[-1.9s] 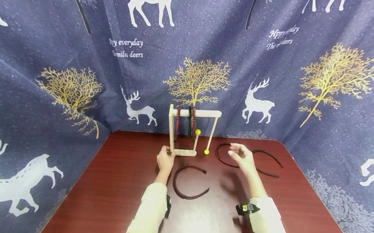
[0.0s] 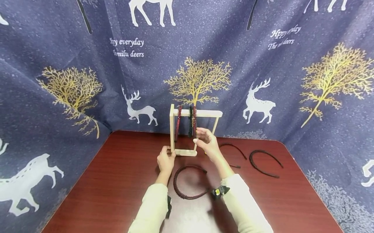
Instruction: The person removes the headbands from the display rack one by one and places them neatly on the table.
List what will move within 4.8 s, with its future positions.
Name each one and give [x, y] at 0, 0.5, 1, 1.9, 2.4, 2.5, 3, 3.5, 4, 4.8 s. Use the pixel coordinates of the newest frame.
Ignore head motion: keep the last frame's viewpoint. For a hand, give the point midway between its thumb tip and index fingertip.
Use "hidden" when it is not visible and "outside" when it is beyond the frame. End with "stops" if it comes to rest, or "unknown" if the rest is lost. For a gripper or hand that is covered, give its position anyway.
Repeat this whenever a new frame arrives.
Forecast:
dark red ribbed headband: [195, 120] [195, 121] [196, 121] [202, 112] [208, 110] [210, 111] [219, 112] [225, 113] [233, 117] [238, 131]
right hand: [196, 135] [194, 138] [195, 137] [201, 129] [207, 128] [209, 128] [217, 129] [223, 131] [230, 135] [237, 150]

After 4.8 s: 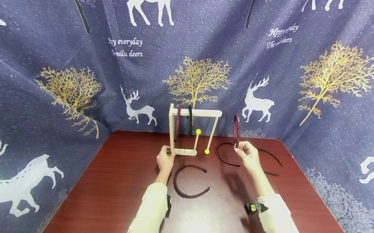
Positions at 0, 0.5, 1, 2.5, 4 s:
dark red ribbed headband: [237, 129] [237, 140] [235, 150] [220, 174] [214, 178]
right hand: [237, 148] [238, 159] [238, 170] [232, 193] [227, 181]

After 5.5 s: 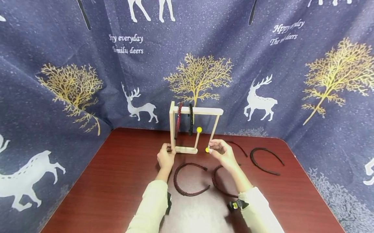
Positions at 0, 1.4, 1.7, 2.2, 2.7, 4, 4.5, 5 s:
black toothed headband: [192, 119] [192, 119] [192, 119] [191, 118] [194, 111] [213, 102] [223, 100] [232, 102]
right hand: [210, 147] [192, 132] [191, 136] [191, 134] [194, 127] [212, 119] [221, 119] [229, 121]

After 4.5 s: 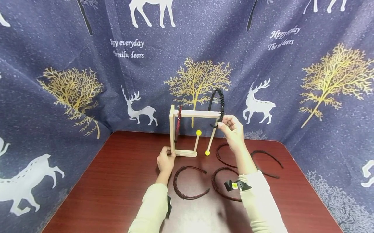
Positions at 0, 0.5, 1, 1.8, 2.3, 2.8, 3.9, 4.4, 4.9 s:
black toothed headband: [222, 104] [231, 105] [240, 111] [252, 134] [252, 149] [254, 160] [261, 174] [256, 179] [255, 182]
right hand: [220, 122] [229, 124] [237, 130] [251, 153] [254, 168] [258, 178] [268, 193] [266, 198] [266, 200]

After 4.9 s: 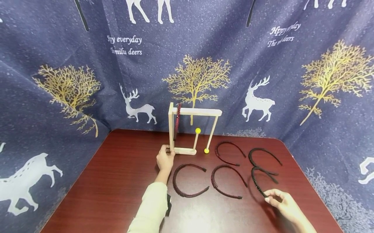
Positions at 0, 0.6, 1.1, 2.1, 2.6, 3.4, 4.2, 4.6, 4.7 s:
right hand: [265, 197] [266, 201] [266, 198] [266, 191] [248, 170] [220, 151] [192, 136] [185, 131] [182, 129]

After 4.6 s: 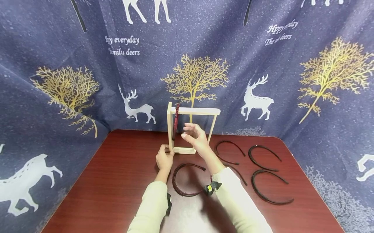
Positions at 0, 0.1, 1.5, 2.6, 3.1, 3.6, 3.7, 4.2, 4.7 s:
red wavy headband: [176, 118] [176, 118] [179, 108] [202, 105] [212, 104] [220, 105] [221, 106] [227, 110] [232, 125]
right hand: [184, 130] [181, 129] [179, 124] [200, 121] [209, 120] [217, 122] [218, 122] [224, 128] [231, 144]

